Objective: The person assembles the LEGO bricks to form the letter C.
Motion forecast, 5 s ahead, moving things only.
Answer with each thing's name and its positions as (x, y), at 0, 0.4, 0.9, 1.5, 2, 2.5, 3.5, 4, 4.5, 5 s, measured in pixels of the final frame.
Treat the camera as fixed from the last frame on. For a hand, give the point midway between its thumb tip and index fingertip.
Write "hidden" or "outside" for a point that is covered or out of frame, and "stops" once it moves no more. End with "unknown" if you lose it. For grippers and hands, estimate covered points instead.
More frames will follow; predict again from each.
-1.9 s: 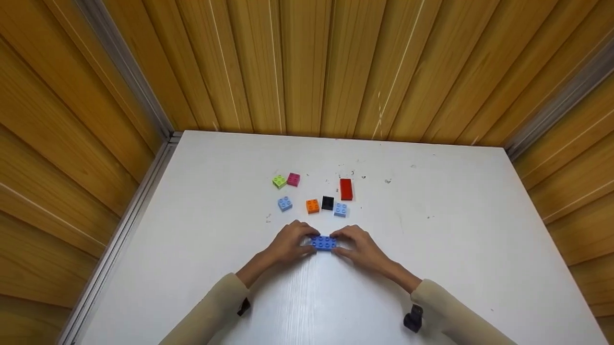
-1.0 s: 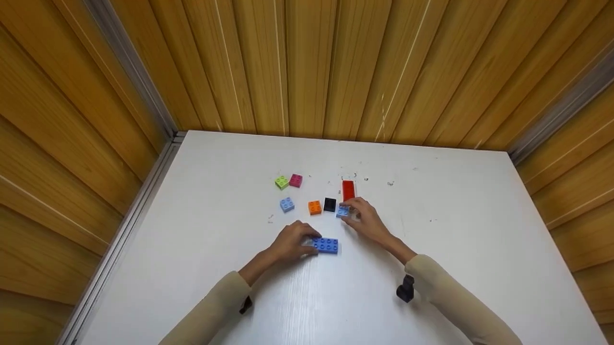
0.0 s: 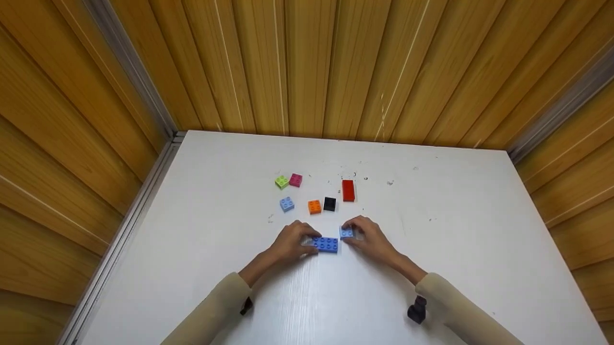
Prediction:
light blue square LEGO brick: (346, 232) (345, 234) (341, 240) stops
light blue square LEGO brick: (287, 204) (287, 204) (287, 204) (287, 204) (287, 204) (287, 204) (287, 204) (287, 204) (289, 209) (295, 219)
left hand: (325, 247) (325, 247) (325, 247) (326, 247) (325, 247) (325, 246) (305, 214) (292, 208) (295, 212) (300, 221)
right hand: (349, 237) (347, 240) (343, 244) (342, 247) (341, 248) (341, 248) stops

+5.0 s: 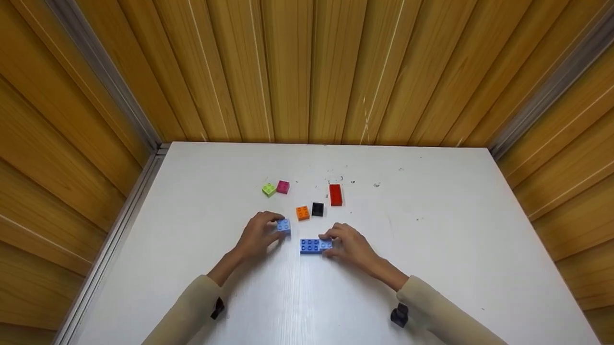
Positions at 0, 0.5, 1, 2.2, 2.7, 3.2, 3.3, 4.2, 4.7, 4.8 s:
light blue square LEGO brick: (283, 226) (292, 236) (299, 243) stops
lime green LEGO brick: (269, 190) (269, 190) (269, 190) (269, 190) (269, 190) (269, 190) (269, 189) (265, 210) (270, 218) (272, 219)
left hand: (288, 228) (299, 239) (306, 245) (309, 249) (285, 211) (272, 190) (272, 190) (270, 213) (276, 223) (279, 224)

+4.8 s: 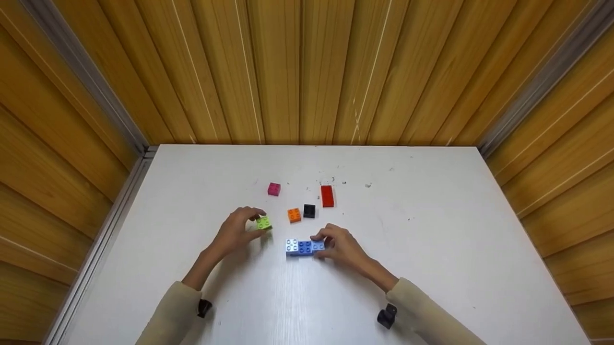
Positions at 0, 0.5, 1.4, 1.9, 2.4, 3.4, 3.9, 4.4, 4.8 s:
lime green LEGO brick: (263, 222) (276, 230) (290, 241) stops
magenta LEGO brick: (274, 189) (274, 189) (274, 189) (274, 189) (274, 189) (274, 189) (274, 189) (278, 194) (274, 201)
left hand: (271, 227) (284, 236) (299, 245) (298, 246) (300, 246) (295, 240) (279, 200) (284, 199) (280, 204)

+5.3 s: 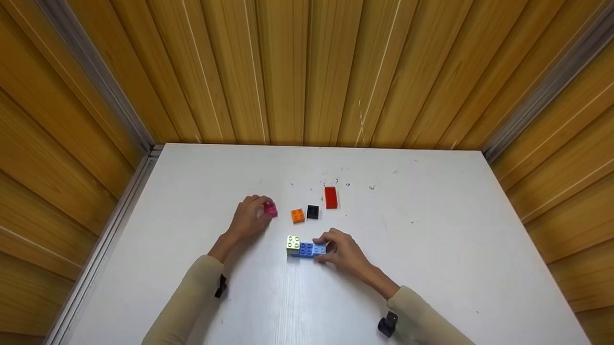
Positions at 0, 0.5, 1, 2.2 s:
magenta LEGO brick: (271, 209) (281, 214) (286, 226) (290, 238)
left hand: (278, 212) (288, 216) (295, 231) (298, 242)

